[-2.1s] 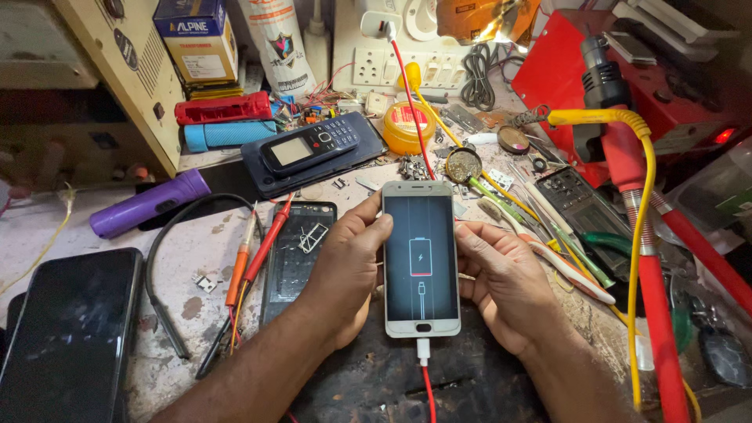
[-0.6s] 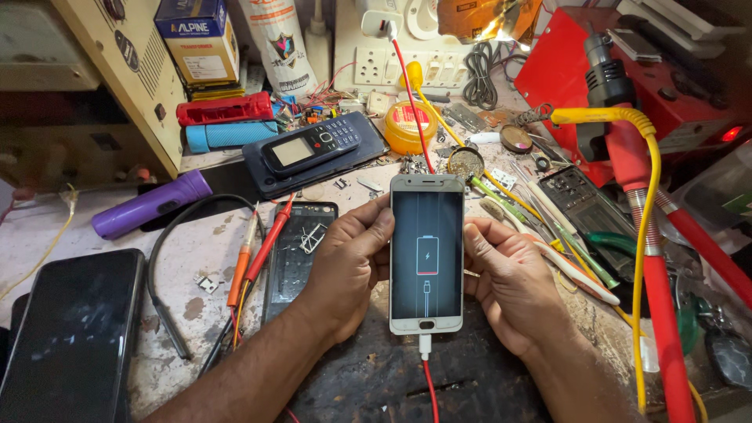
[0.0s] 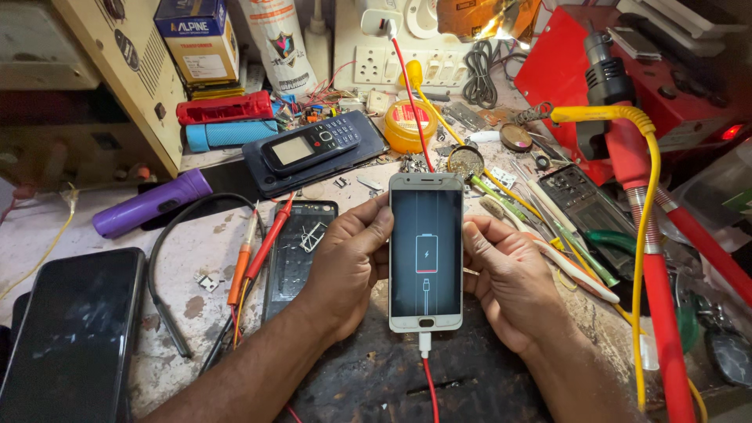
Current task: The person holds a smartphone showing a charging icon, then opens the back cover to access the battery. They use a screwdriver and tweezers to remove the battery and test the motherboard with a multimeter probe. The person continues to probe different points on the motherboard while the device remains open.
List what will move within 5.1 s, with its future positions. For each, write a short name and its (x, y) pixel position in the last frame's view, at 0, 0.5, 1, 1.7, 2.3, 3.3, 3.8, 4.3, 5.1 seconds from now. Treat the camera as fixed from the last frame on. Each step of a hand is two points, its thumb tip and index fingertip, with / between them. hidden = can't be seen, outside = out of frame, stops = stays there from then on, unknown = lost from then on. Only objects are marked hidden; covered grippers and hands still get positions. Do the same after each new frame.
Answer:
white smartphone: (425, 253) (426, 251) (425, 253) (442, 275) (421, 278) (427, 280) (435, 283) (416, 279) (414, 284)
left hand: (391, 211)/(416, 199) (391, 210)/(416, 195) (392, 210)/(416, 195) (415, 226)/(443, 213) (408, 225)/(441, 234) (414, 222)/(422, 217) (428, 233)/(426, 225) (414, 220)/(422, 214) (412, 221)/(423, 211)
right hand: (470, 225)/(455, 231) (473, 226)/(455, 227) (471, 226)/(454, 220) (483, 213)/(475, 217) (451, 252)/(441, 214) (469, 232)/(452, 216) (479, 222)/(467, 228) (474, 231)/(450, 222) (463, 255)/(454, 257)

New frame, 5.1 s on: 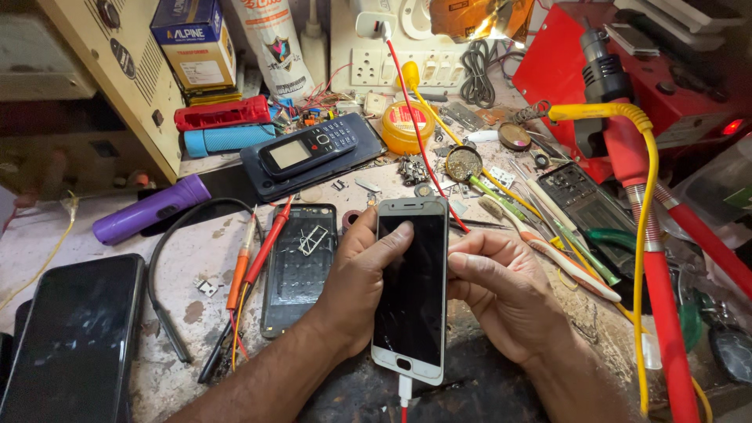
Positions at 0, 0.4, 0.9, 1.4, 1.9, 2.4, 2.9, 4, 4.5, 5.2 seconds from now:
white smartphone: (410, 288) (409, 286) (404, 280) (402, 271) (417, 268) stops
left hand: (407, 225)/(419, 215) (407, 225)/(417, 215) (389, 215)/(399, 222) (353, 198)/(402, 209) (368, 203)/(399, 214) (368, 200)/(402, 207) (378, 204)/(410, 206) stops
right hand: (459, 257)/(450, 260) (455, 256)/(447, 259) (451, 250)/(439, 251) (449, 245)/(433, 249) (456, 239)/(437, 242) stops

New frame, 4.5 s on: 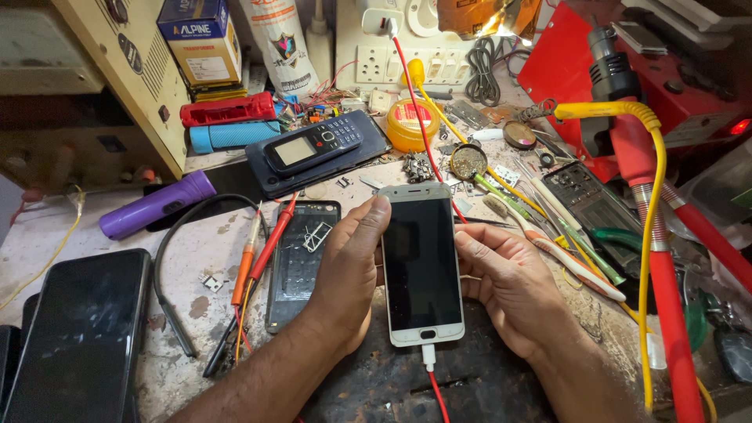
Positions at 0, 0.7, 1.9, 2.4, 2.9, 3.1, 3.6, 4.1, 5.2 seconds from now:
white smartphone: (421, 263) (421, 264) (457, 228) (450, 223) (442, 226) (443, 225) (451, 227) stops
left hand: (381, 202)/(416, 209) (383, 201)/(418, 209) (460, 307)/(460, 251) (456, 295)/(446, 241) (485, 325)/(437, 234) (484, 323)/(455, 248) (479, 324)/(446, 237) (477, 327)/(438, 230) (475, 324)/(435, 238)
right hand: (464, 237)/(445, 237) (464, 237)/(445, 237) (507, 210)/(486, 205) (481, 225)/(476, 201) (468, 242)/(473, 208) (469, 251)/(473, 211) (507, 222)/(489, 215) stops

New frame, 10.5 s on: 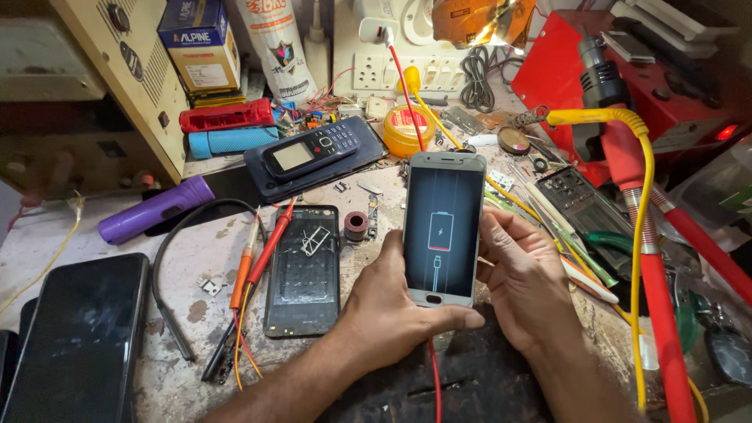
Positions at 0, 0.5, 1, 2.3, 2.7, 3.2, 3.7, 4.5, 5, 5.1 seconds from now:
white smartphone: (443, 229) (456, 226) (434, 203) (412, 192) (406, 193) (354, 212) (364, 217) (378, 218) (384, 221) (388, 224)
red charging cable: (421, 141) (421, 141) (421, 141) (450, 335) (452, 336) (524, 271) (554, 309) (508, 266) (488, 265) (492, 249)
left hand: (475, 322)/(422, 252) (433, 302)/(448, 232) (429, 279)/(430, 216) (417, 258)/(410, 208) (427, 250)/(410, 207) (383, 239)/(380, 193) (406, 240)/(392, 184) (410, 233)/(414, 225) (421, 239)/(414, 227) (421, 241)/(413, 226)
right hand: (491, 219)/(471, 215) (503, 212)/(481, 212) (475, 230)/(459, 221) (437, 256)/(424, 234) (437, 256)/(426, 234) (418, 284)/(414, 274) (433, 278)/(436, 268) (522, 196)/(523, 171) (496, 270)/(503, 255) (513, 248)/(515, 229)

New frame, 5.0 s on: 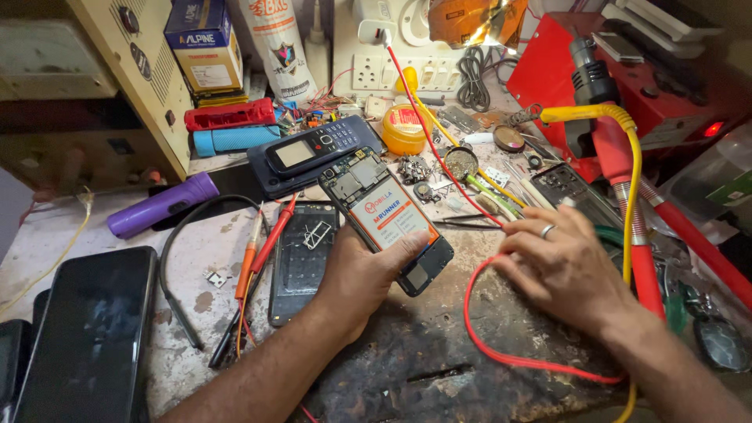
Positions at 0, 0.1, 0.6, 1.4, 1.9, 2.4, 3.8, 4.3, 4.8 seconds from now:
white smartphone: (387, 219) (391, 221) (398, 227) (506, 214) (444, 286) (448, 291) (427, 286) (428, 277) (430, 277)
red charging cable: (489, 261) (493, 245) (515, 218) (490, 218) stops
green precision screwdriver: (490, 197) (490, 197) (490, 197) (490, 197) (490, 197) (490, 197) (492, 204) (478, 228) (469, 236)
left hand: (423, 236)/(416, 224) (423, 238)/(415, 223) (414, 246)/(424, 236) (436, 299)/(437, 284) (345, 222)/(356, 211) (412, 309)/(412, 256) (431, 327)/(430, 284) (433, 320)/(423, 281) (441, 296)/(425, 275)
right hand: (497, 267)/(504, 252) (513, 245)/(516, 226) (453, 294)/(462, 257) (484, 285)/(494, 211) (480, 347)/(452, 250) (472, 336)/(457, 275) (496, 210)/(523, 157) (479, 246)/(510, 199) (459, 269)/(480, 217)

